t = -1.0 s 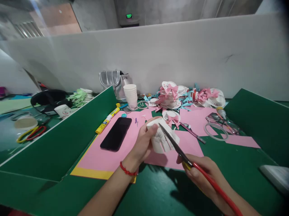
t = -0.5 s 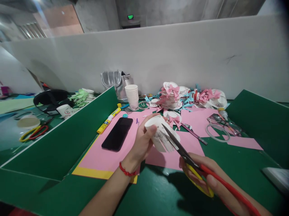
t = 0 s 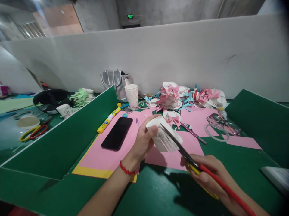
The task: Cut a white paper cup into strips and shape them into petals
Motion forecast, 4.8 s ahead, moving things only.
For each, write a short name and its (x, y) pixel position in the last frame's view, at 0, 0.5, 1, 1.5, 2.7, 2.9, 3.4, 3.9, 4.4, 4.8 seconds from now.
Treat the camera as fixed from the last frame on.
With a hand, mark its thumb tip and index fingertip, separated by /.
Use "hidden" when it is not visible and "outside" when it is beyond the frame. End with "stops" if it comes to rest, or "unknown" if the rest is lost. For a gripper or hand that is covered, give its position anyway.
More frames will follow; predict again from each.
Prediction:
white paper cup with cut strips: (163, 134) (163, 135) (163, 135) (162, 134) (161, 134) (161, 134) (162, 135) (153, 129) (152, 128) (157, 132)
large red and yellow scissors: (196, 166) (195, 165) (195, 164) (192, 163) (193, 164) (193, 164) (194, 165) (190, 166) (191, 165) (193, 164)
left hand: (157, 124)/(161, 115) (159, 124)/(162, 117) (159, 124)/(162, 117) (160, 125)/(160, 115) (159, 126)/(158, 116) (161, 127)/(159, 117) (161, 127)/(160, 118) (151, 118)/(151, 112) (148, 118)/(147, 113) (157, 124)/(153, 119)
right hand: (194, 175)/(180, 172) (191, 171)/(179, 171) (187, 169)/(180, 172) (193, 176)/(179, 171) (195, 172)/(178, 169) (192, 172)/(180, 171) (188, 169)/(179, 171) (200, 189)/(175, 163) (199, 186)/(177, 166) (201, 182)/(183, 169)

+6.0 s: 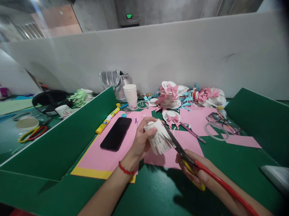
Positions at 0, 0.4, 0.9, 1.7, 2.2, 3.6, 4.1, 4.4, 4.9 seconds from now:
white paper cup with cut strips: (158, 136) (159, 137) (160, 137) (151, 128) (153, 131) (156, 132) (156, 132) (158, 133) (159, 136)
left hand: (157, 127)/(155, 122) (156, 129)/(155, 122) (156, 130)/(155, 123) (146, 119)/(145, 115) (150, 121)/(148, 117) (155, 121)/(153, 119) (154, 121)/(152, 119) (158, 123)/(155, 120) (160, 126)/(157, 122)
right hand: (195, 172)/(178, 169) (195, 170)/(184, 172) (192, 171)/(179, 174) (197, 193)/(174, 167) (203, 180)/(179, 168) unknown

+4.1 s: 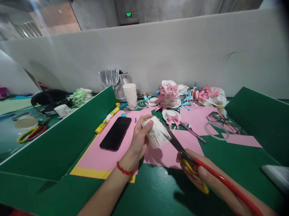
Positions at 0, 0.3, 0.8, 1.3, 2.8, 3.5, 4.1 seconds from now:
white paper cup with cut strips: (156, 132) (157, 133) (159, 136) (159, 136) (161, 133) (165, 128) (169, 112)
large red and yellow scissors: (192, 162) (192, 162) (193, 163) (192, 162) (191, 159) (195, 156) (197, 151)
left hand: (154, 120)/(152, 118) (158, 123)/(155, 120) (160, 125)/(156, 121) (158, 124)/(156, 122) (140, 122)/(135, 116) (152, 125)/(140, 111) (168, 96)/(172, 103)
right hand: (200, 166)/(180, 167) (199, 165)/(180, 166) (196, 167)/(180, 169) (191, 165)/(180, 170) (182, 158)/(186, 172) (186, 153)/(186, 165) (205, 169)/(184, 155)

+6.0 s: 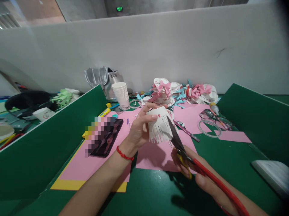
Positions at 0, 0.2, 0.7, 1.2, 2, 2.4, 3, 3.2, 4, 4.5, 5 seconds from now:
white paper cup with cut strips: (159, 124) (161, 123) (158, 118) (160, 121) (162, 125) (162, 126) (163, 126) (163, 126) (156, 118) (159, 124) (162, 125)
left hand: (159, 118)/(156, 109) (163, 115)/(157, 108) (151, 98)/(155, 104) (158, 101)/(158, 107) (162, 109)/(162, 111) (163, 109)/(162, 112) (163, 109)/(163, 112) (163, 109)/(163, 112) (154, 102)/(152, 103) (162, 111)/(159, 109) (165, 113)/(161, 112)
right hand: (203, 177)/(174, 165) (202, 177)/(174, 162) (204, 177)/(176, 158) (204, 174)/(174, 160) (197, 164)/(177, 162) (191, 161)/(179, 165) (189, 161)/(178, 163) (188, 160)/(179, 165) (209, 175)/(175, 158) (202, 164)/(176, 161) (196, 164)/(180, 164)

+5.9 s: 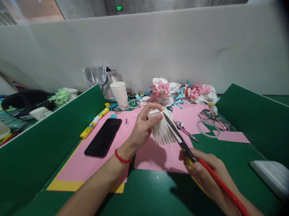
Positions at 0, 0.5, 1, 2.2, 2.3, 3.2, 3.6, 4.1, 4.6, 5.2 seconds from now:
white paper cup with cut strips: (162, 127) (160, 125) (157, 122) (161, 127) (161, 127) (160, 122) (158, 121) (159, 123) stops
left hand: (164, 114)/(160, 112) (163, 110)/(159, 109) (157, 110)/(155, 108) (163, 115)/(159, 113) (163, 114)/(159, 112) (161, 112)/(155, 108) (162, 111)/(153, 107) (162, 111)/(154, 107) (165, 112)/(155, 108) (163, 111)/(155, 110)
right hand: (189, 161)/(179, 166) (197, 175)/(176, 162) (208, 188)/(175, 159) (196, 166)/(180, 171) (194, 166)/(180, 172) (199, 178)/(178, 160) (196, 178)/(182, 153) (199, 177)/(187, 151) (182, 168)/(174, 155) (197, 167)/(177, 162)

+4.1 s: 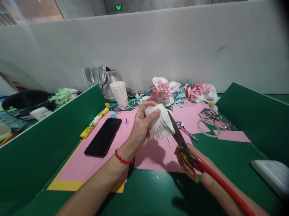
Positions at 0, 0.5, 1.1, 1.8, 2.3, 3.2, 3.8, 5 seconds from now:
white paper cup with cut strips: (158, 122) (159, 122) (159, 122) (160, 123) (160, 123) (155, 117) (159, 121) (161, 123)
left hand: (162, 110)/(154, 106) (164, 111)/(155, 107) (162, 110)/(154, 109) (163, 110)/(156, 109) (163, 110)/(156, 109) (156, 105)/(149, 102) (161, 109)/(155, 106) (162, 111)/(156, 108)
right hand: (199, 176)/(187, 150) (182, 167)/(174, 155) (196, 167)/(177, 162) (194, 164)/(179, 166) (190, 161)/(180, 169) (194, 179)/(184, 148) (195, 177)/(186, 148) (193, 164)/(180, 166)

